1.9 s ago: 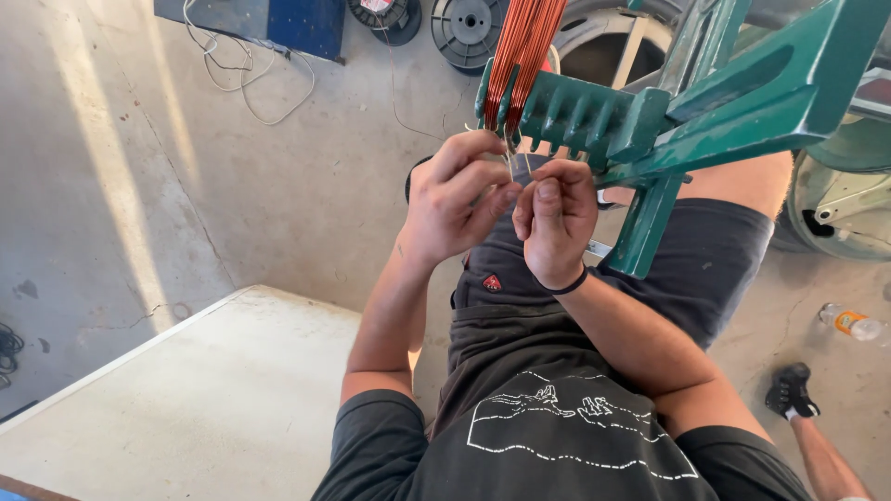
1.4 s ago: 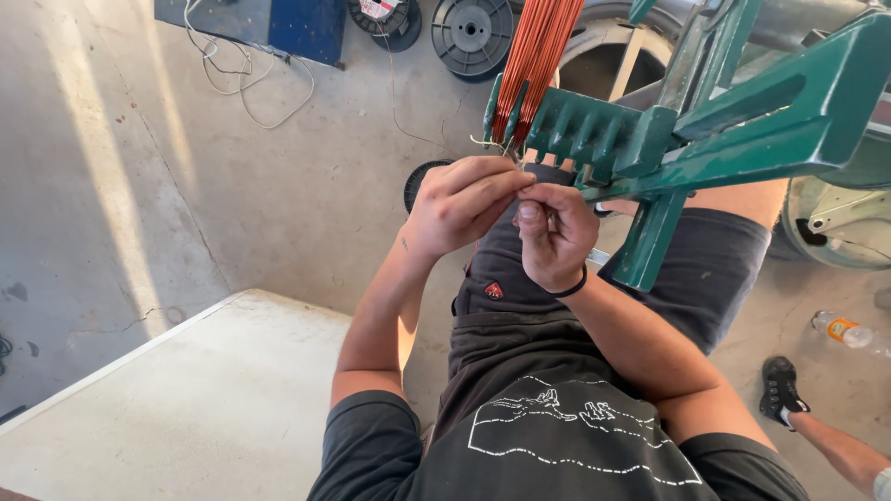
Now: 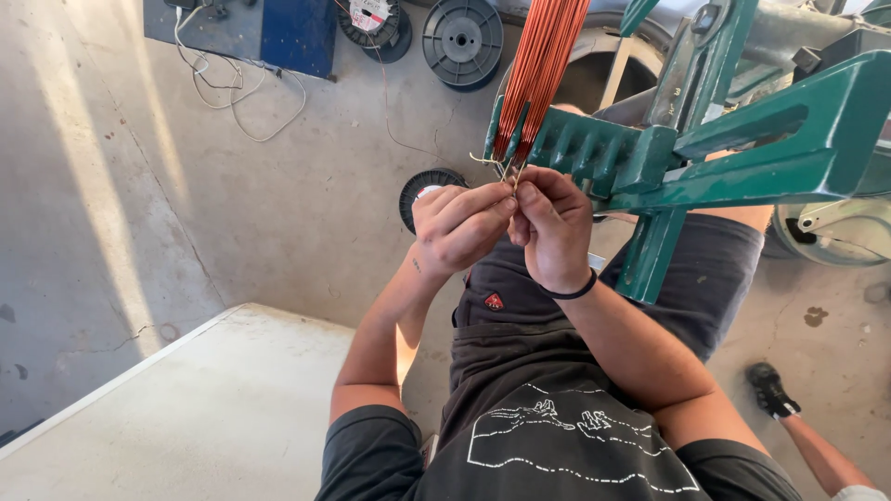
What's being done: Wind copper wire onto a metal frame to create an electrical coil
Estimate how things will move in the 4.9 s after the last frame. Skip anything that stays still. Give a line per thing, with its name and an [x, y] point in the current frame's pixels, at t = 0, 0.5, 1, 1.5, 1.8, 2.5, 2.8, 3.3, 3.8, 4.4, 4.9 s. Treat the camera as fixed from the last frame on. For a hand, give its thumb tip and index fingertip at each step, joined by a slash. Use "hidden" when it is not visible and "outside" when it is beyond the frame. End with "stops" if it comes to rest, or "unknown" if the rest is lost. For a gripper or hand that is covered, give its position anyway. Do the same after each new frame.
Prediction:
left hand: [506, 213]/[513, 209] [504, 210]/[517, 211] [488, 179]/[488, 182] [473, 163]/[466, 168] [500, 203]/[508, 208] [498, 202]/[513, 209] [501, 201]/[514, 205] [496, 196]/[506, 202] [500, 204]/[499, 212] [500, 210]/[504, 211] [485, 160]/[475, 165]
right hand: [524, 185]/[517, 177] [532, 181]/[524, 182] [553, 184]/[544, 183] [574, 181]/[559, 181] [570, 189]/[556, 190] [522, 212]/[534, 204] [518, 213]/[532, 207] [515, 187]/[514, 177] [502, 184]/[511, 177] [513, 205]/[520, 200] [555, 190]/[559, 187]

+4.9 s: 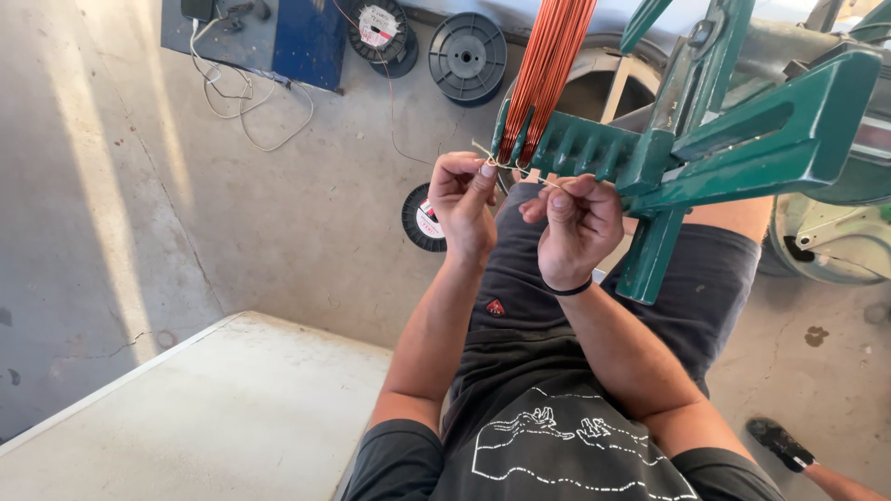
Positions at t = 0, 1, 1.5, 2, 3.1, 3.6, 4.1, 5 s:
green winding frame with copper coil: [651, 157] [631, 158] [632, 154] [641, 157] stops
red and black wire cutters: hidden hidden hidden hidden hidden [859, 240] [525, 266] [536, 196]
pale tying string: [521, 171] [501, 180] [497, 171] [504, 171] hidden [486, 179] [496, 185] [493, 183]
left hand: [491, 163]/[482, 169] [513, 223]/[515, 216] [496, 186]/[490, 187] [536, 189]/[474, 119] [457, 194]/[472, 218] [487, 194]/[489, 226] [495, 202]/[500, 238] [490, 199]/[485, 242]
right hand: [559, 193]/[563, 190] [670, 232]/[674, 232] [623, 242]/[626, 239] [630, 230]/[630, 227] [887, 88]/outside outside/[885, 220] [528, 306]/[497, 261] [513, 231]/[510, 222]

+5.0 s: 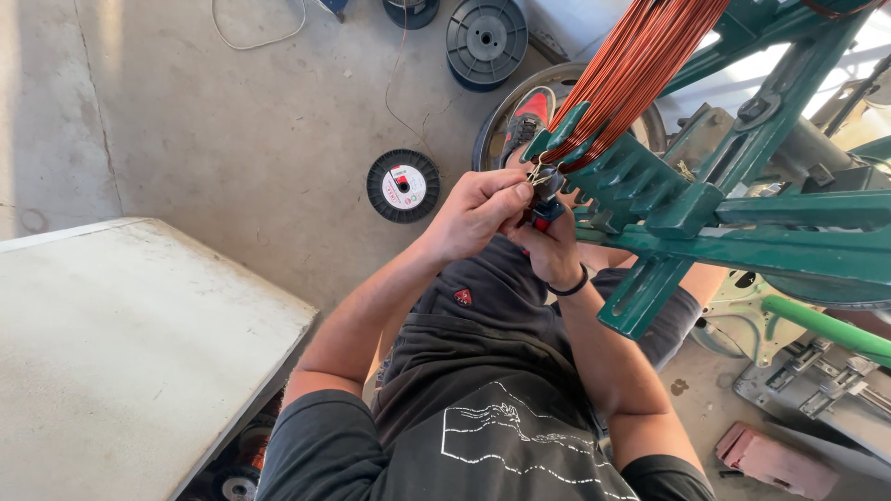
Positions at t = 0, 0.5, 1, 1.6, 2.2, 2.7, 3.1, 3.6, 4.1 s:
green winding frame with copper coil: [692, 206] [692, 206] [692, 206] [692, 206] [692, 206] [682, 208] [634, 186] [674, 109] [770, 183]
red and black wire cutters: [546, 199] [524, 204] [533, 188] [569, 317] [584, 310] [567, 292] [564, 293] [559, 288] [553, 280]
pale tying string: [536, 173] [526, 169] [523, 174] [565, 291] hidden hidden hidden hidden hidden
left hand: [532, 188]/[510, 230] [516, 177]/[499, 221] [513, 181]/[501, 225] [564, 290]/[555, 290] [700, 187]/[704, 180] [696, 195]/[706, 198] [588, 223]/[600, 234] [566, 168]/[568, 157] [593, 194]/[629, 210]
right hand: [511, 225]/[512, 216] [499, 227]/[499, 217] [501, 214]/[502, 200] [555, 342]/[544, 334] [572, 335]/[557, 310] [561, 317]/[547, 297] [550, 312]/[544, 309] [541, 305]/[535, 306] [539, 298]/[533, 305]

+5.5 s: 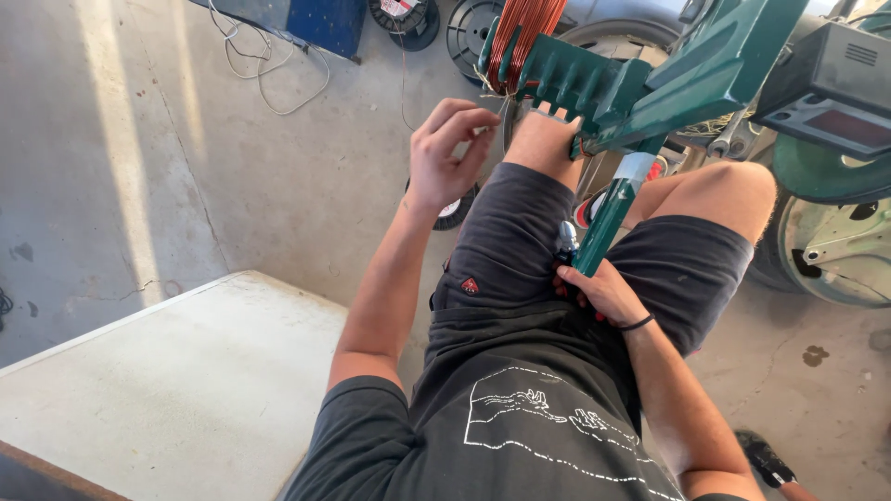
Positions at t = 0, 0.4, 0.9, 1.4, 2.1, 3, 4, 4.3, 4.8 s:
pale tying string: [494, 95] [490, 88] [484, 103] [493, 99] [480, 105] [484, 99] [472, 98] [483, 95] [488, 102]
left hand: [488, 125]/[497, 123] [492, 90]/[464, 45] [466, 129]/[430, 72] [482, 110]/[487, 101] [506, 105]/[456, 43] [495, 99]/[487, 108] [487, 126]/[437, 81] [494, 102]/[481, 112] [477, 114]/[488, 129]

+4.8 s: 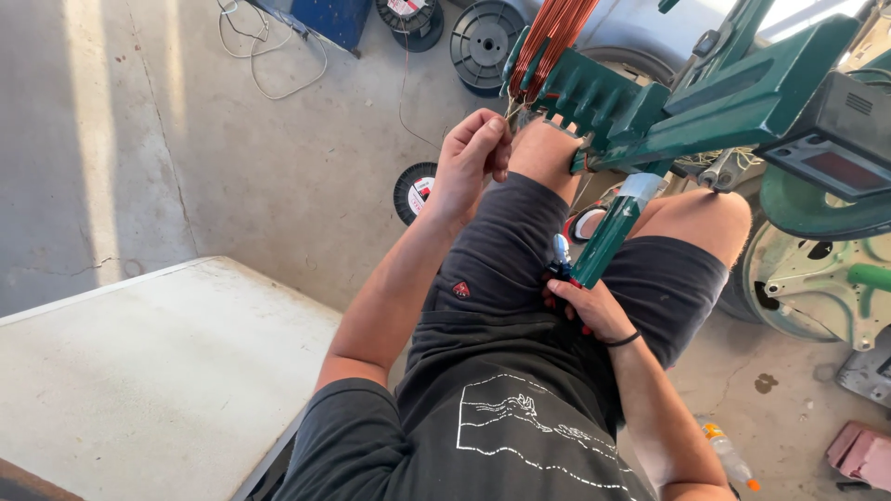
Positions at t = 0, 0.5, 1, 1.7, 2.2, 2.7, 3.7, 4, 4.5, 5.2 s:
green winding frame with copper coil: [653, 111] [658, 119] [656, 112] [656, 112] [656, 112] [656, 112] [656, 112] [681, 56] outside [721, 23]
red and black wire cutters: [562, 264] [557, 238] [534, 190] [538, 148] [524, 153] [521, 140] [533, 299] [573, 292] outside hidden
pale tying string: [511, 113] [515, 103] [507, 105] [505, 102] [494, 103] [485, 108] hidden hidden hidden hidden
left hand: [498, 124]/[507, 140] [518, 109]/[530, 137] [502, 113]/[497, 165] [501, 118]/[491, 163] [483, 118]/[476, 167] [479, 120]/[474, 170] [717, 189]/[703, 187] [693, 184]/[714, 152] [647, 290]/[641, 275] [569, 217]/[569, 172]
right hand: [546, 282]/[555, 299] [537, 254]/[536, 247] [510, 216]/[500, 195] [523, 168]/[518, 143] [516, 179]/[503, 155] [505, 169]/[497, 142] [535, 319]/[525, 302] [571, 313]/[558, 302] outside [846, 189]/[861, 177]

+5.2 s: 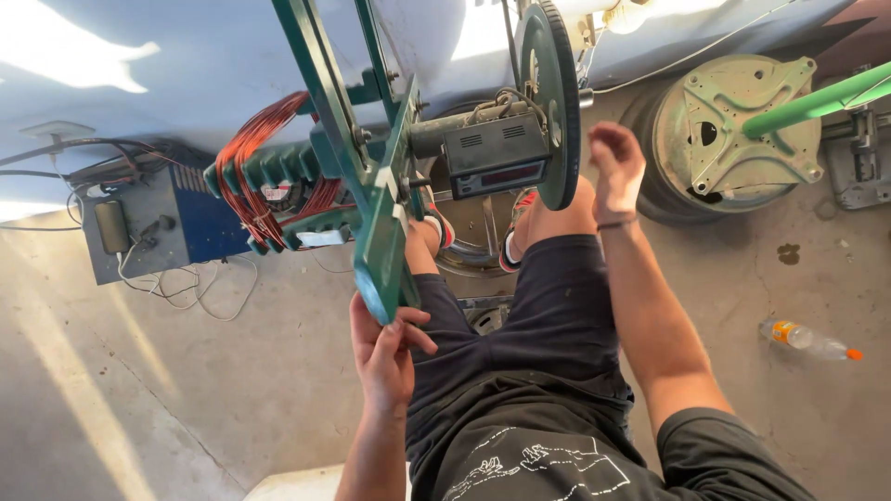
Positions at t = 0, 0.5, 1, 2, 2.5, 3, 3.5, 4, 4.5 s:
copper wire lead ends: hidden hidden [382, 289] [339, 285] [331, 317] [331, 351] [326, 366] [331, 391] [293, 344]
left hand: [393, 321]/[376, 288] [397, 277]/[382, 240] [408, 284]/[387, 275] [346, 277]/[329, 253] [321, 262]/[333, 252] [332, 280]/[343, 273] [329, 293]/[340, 286] [325, 307]/[336, 302] [337, 333]/[350, 329]
right hand: [594, 144]/[597, 128] [507, 243]/[509, 246] [420, 282]/[429, 284] [393, 263]/[384, 276] [402, 302]/[406, 315] [411, 335]/[405, 353] [411, 348]/[399, 369] [389, 341]/[373, 336] [324, 264]/[323, 272]

